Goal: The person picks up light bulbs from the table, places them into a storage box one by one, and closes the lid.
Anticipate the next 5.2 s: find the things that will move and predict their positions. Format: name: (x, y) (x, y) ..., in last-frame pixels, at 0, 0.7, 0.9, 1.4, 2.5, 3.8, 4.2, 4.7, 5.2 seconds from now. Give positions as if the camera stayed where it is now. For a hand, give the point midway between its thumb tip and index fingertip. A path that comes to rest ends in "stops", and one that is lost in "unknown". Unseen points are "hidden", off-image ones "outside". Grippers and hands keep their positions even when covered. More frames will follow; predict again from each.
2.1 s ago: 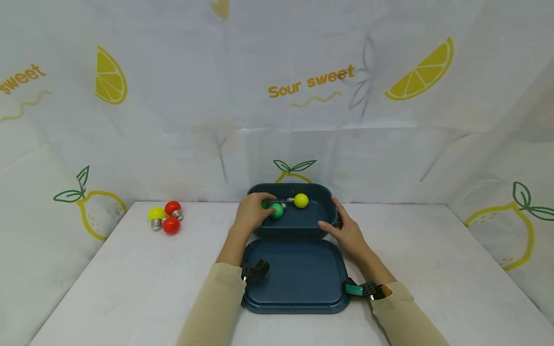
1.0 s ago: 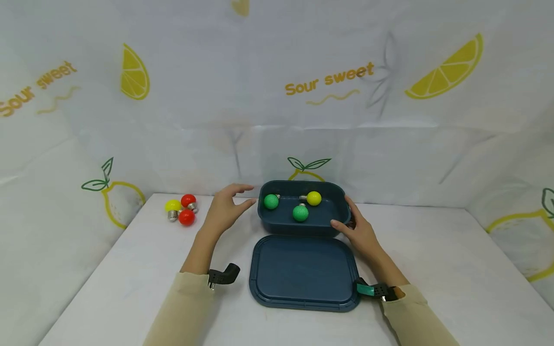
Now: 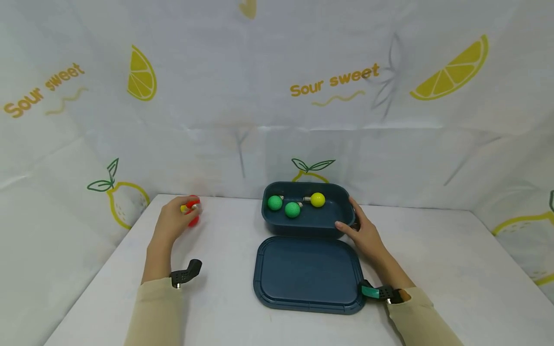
red light bulb: (194, 221) (201, 218) (206, 218) (221, 218) (240, 198) (279, 193) (289, 192) stops
left hand: (203, 205) (210, 214) (217, 215) (232, 216) (254, 196) (293, 193) (302, 194) stops

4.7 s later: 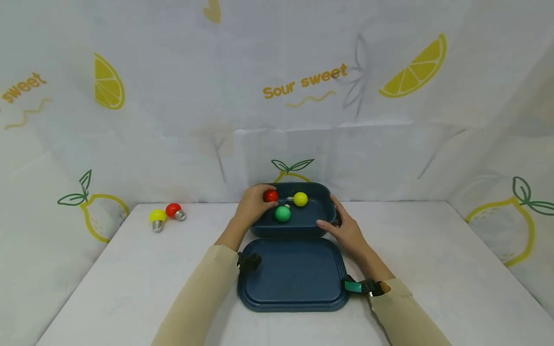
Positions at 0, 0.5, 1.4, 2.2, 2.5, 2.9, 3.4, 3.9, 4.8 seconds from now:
red light bulb: (271, 196) (271, 197) (272, 197) (271, 202) (270, 209) stops
left hand: (282, 197) (282, 198) (282, 198) (279, 200) (275, 200) (249, 193) (206, 194) (178, 204) (166, 216)

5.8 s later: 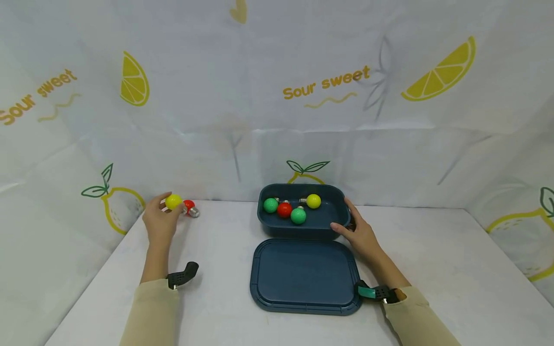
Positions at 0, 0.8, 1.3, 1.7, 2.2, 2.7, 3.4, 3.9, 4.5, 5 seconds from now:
yellow light bulb: (174, 202) (211, 189) (238, 187) (256, 184) (278, 188) (279, 192) (282, 197) (286, 202) (289, 204) (292, 206)
left hand: (181, 199) (223, 188) (249, 186) (269, 183) (291, 188) (294, 189) (295, 193) (300, 203) (300, 203) (303, 208)

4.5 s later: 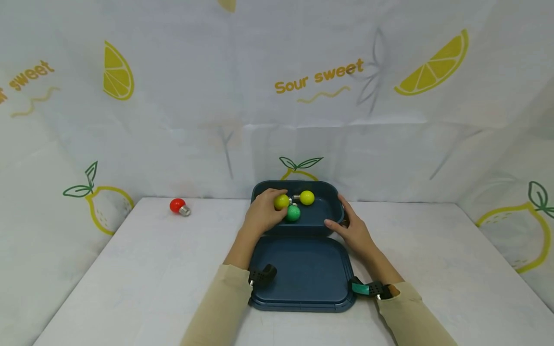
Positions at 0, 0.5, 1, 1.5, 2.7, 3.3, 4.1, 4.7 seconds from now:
yellow light bulb: (282, 202) (285, 204) (286, 204) (289, 201) (294, 205) stops
left hand: (293, 200) (297, 205) (298, 205) (301, 203) (306, 205) (308, 209) (277, 191) (233, 188)

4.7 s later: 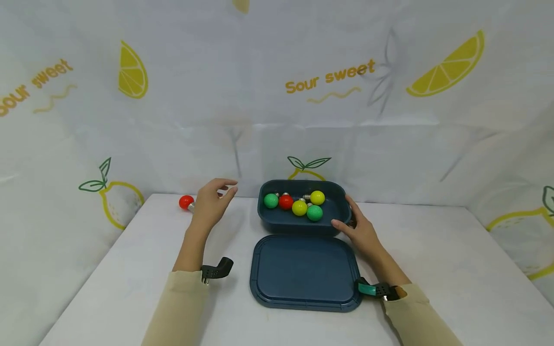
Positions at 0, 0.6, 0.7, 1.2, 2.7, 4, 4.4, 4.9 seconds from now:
red light bulb: (187, 203) (187, 203) (187, 203) (188, 203) (195, 212) (205, 204) (209, 198) (219, 194)
left hand: (242, 186) (207, 189) (202, 193) (197, 201) (210, 211) (219, 203) (225, 197) (234, 193)

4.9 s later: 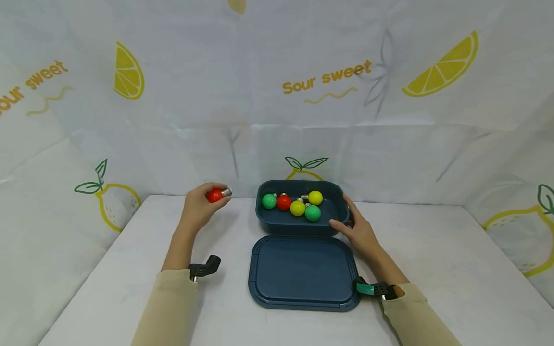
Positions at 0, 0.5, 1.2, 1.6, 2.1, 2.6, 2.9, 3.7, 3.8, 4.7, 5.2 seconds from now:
red light bulb: (216, 195) (232, 195) (260, 196) (271, 200) (279, 203) (282, 204) (284, 207) (285, 209) (284, 208) (282, 215) (282, 215)
left hand: (232, 194) (248, 193) (275, 196) (288, 200) (293, 206) (294, 207) (295, 209) (297, 209) (298, 208) (261, 219) (265, 254)

